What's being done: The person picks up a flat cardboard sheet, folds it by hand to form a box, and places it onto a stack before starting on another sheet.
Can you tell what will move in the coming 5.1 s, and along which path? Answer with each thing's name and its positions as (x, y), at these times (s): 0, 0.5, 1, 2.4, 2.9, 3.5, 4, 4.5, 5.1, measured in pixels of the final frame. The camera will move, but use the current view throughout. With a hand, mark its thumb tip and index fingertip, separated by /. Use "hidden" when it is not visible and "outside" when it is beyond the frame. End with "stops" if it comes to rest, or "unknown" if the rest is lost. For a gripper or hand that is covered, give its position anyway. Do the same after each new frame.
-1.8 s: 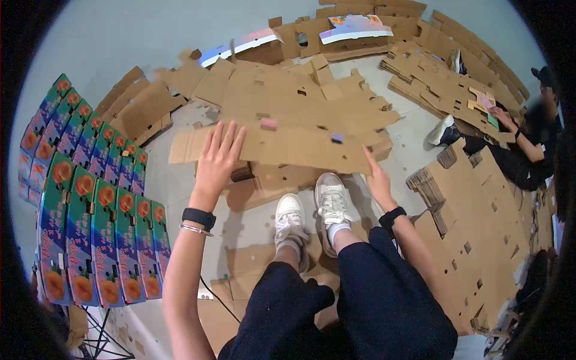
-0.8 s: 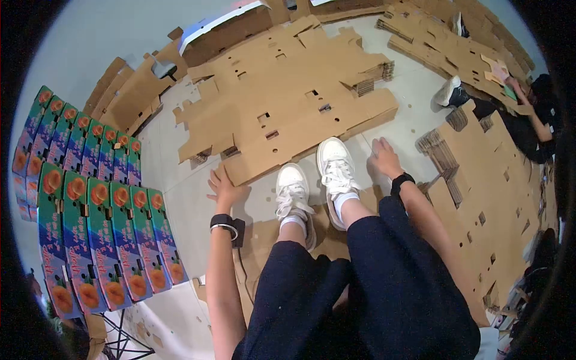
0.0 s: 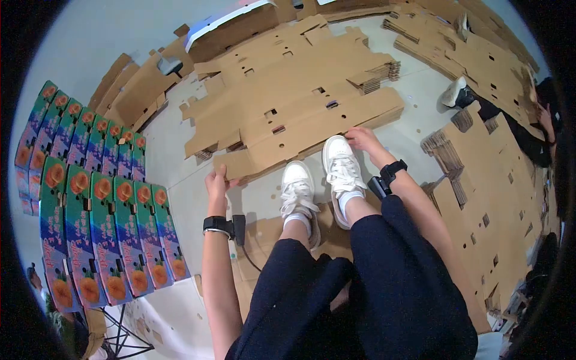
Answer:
flat brown die-cut cardboard sheet: (292, 101) (283, 96) (289, 93) (247, 349) stops
colorful peach-print cardboard box: (56, 236) (56, 236) (56, 236) (56, 236) (56, 236) (58, 230) (55, 241) (119, 240) (299, 274)
left hand: (224, 166)/(226, 168) (221, 166)/(230, 169) (232, 154)/(234, 157) (229, 202)/(224, 185) (95, 235)/(82, 222) (51, 256)/(52, 255) (47, 269)/(46, 270) (75, 251)/(69, 248) (302, 320)/(272, 325)
right hand: (349, 133)/(345, 133) (343, 99)/(346, 95) (359, 103)/(360, 101) (291, 143)/(297, 137) (260, 299)/(270, 289) (257, 290)/(266, 282) (245, 287)/(265, 279) (296, 353)/(265, 351) (339, 323)/(340, 318)

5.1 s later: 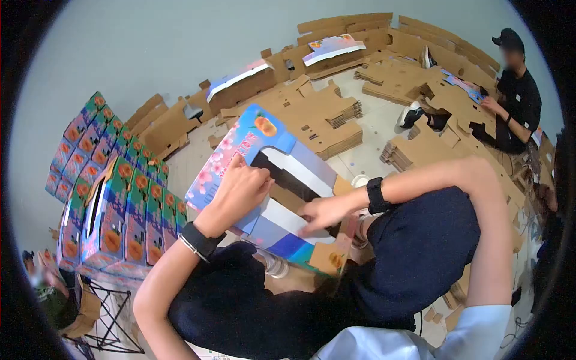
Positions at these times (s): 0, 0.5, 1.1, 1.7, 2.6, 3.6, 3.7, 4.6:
colorful peach-print cardboard box: (277, 193) (280, 207) (281, 192) (271, 202) (272, 195) (271, 185) (270, 184) (262, 198)
left hand: (273, 183)/(260, 188) (264, 207)/(252, 211) (260, 206)/(254, 220) (260, 213)/(250, 224) (257, 205)/(245, 220) (261, 200)/(251, 214) (260, 199)/(249, 214) (249, 214)/(237, 226)
right hand: (301, 222)/(303, 225) (299, 215)/(296, 216) (293, 207)/(293, 195) (323, 239)/(313, 231) (326, 222)/(318, 213) (326, 201)/(321, 198) (324, 202)/(318, 198) (351, 183)/(349, 180)

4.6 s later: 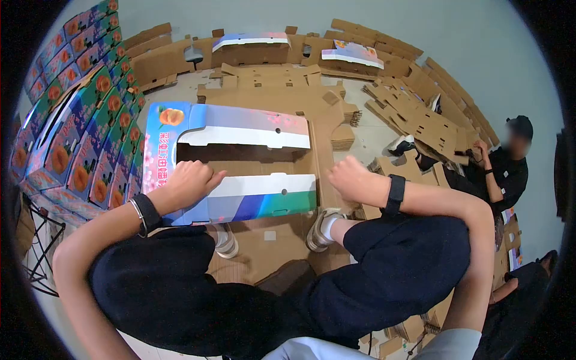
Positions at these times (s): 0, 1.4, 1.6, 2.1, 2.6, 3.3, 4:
colorful peach-print cardboard box: (239, 164) (269, 151) (269, 181) (268, 196) (275, 158) (270, 163) (264, 166)
left hand: (223, 175)/(202, 185) (238, 133)/(241, 160) (246, 149)/(247, 175) (264, 170)/(253, 190) (266, 203)/(252, 197) (252, 205)/(230, 198) (251, 194)/(227, 191)
right hand: (339, 182)/(339, 178) (269, 201)/(251, 172) (269, 200)/(260, 171) (309, 221)/(275, 169) (312, 182)/(279, 169) (315, 205)/(281, 189) (288, 193)/(299, 190)

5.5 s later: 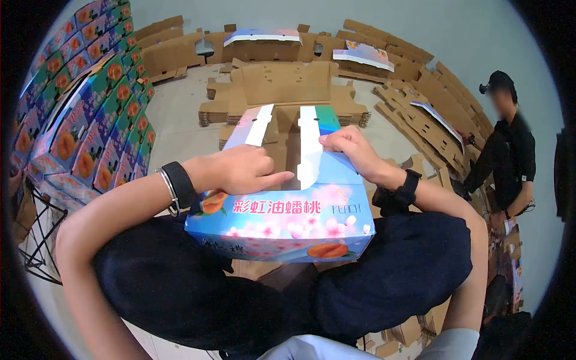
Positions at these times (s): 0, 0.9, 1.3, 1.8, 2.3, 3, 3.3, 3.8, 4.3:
colorful peach-print cardboard box: (284, 175) (272, 179) (278, 181) (272, 184) (269, 186) (251, 180) (243, 159) (249, 180) (237, 166)
left hand: (288, 177)/(252, 181) (275, 177)/(245, 181) (279, 179)/(252, 182) (275, 177)/(244, 185) (274, 177)/(243, 185) (272, 172)/(249, 180) (270, 167)/(245, 173) (253, 172)/(235, 181) (247, 167)/(242, 166)
right hand: (320, 140)/(333, 159) (315, 141)/(323, 161) (312, 135)/(329, 157) (324, 151)/(321, 166) (314, 161)/(319, 170) (303, 221)/(282, 181) (322, 187)/(300, 168) (334, 168)/(313, 163) (287, 211)/(273, 191)

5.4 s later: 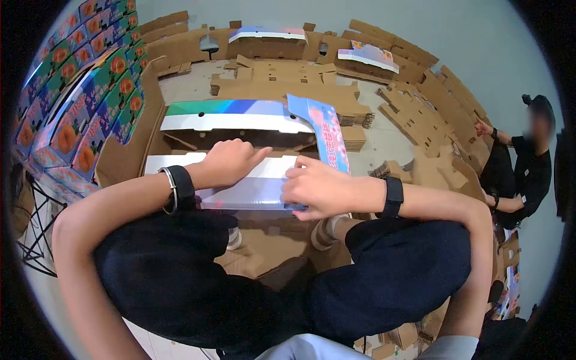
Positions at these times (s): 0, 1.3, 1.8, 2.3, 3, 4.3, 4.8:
colorful peach-print cardboard box: (243, 155) (223, 168) (240, 133) (264, 129) (312, 119) (294, 98) (295, 98)
left hand: (265, 157)/(249, 162) (245, 137)/(223, 143) (184, 67)/(175, 86) (107, 137)/(104, 130) (236, 154)/(226, 146) (231, 133)/(229, 126) (231, 139)/(226, 124)
right hand: (298, 215)/(298, 202) (321, 179)/(318, 141) (315, 139)/(315, 120) (392, 79)/(397, 66) (407, 158)/(405, 157) (342, 135)/(345, 134) (341, 120)/(344, 118)

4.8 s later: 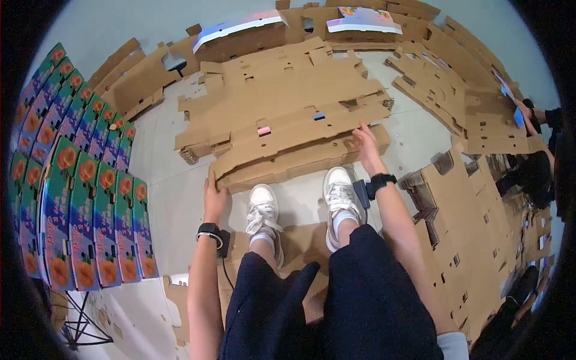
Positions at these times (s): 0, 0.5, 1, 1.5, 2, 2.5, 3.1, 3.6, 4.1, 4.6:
colorful peach-print cardboard box: (286, 115) (281, 122) (276, 124) stops
colorful peach-print cardboard box: (58, 214) (58, 214) (58, 214) (58, 214) (55, 214) (65, 199) (291, 205) (248, 286) (252, 286) (252, 276)
left hand: (222, 189)/(210, 171) (219, 195)/(213, 176) (215, 236)/(206, 222) unknown
right hand: (356, 130)/(359, 122) (360, 158)/(359, 146) (198, 292)/(199, 285) (221, 327)/(235, 312) (215, 318)/(228, 304) (195, 325)/(194, 313) (355, 328)/(352, 315) (329, 342)/(298, 315) outside/(274, 331) (324, 351)/(297, 336)

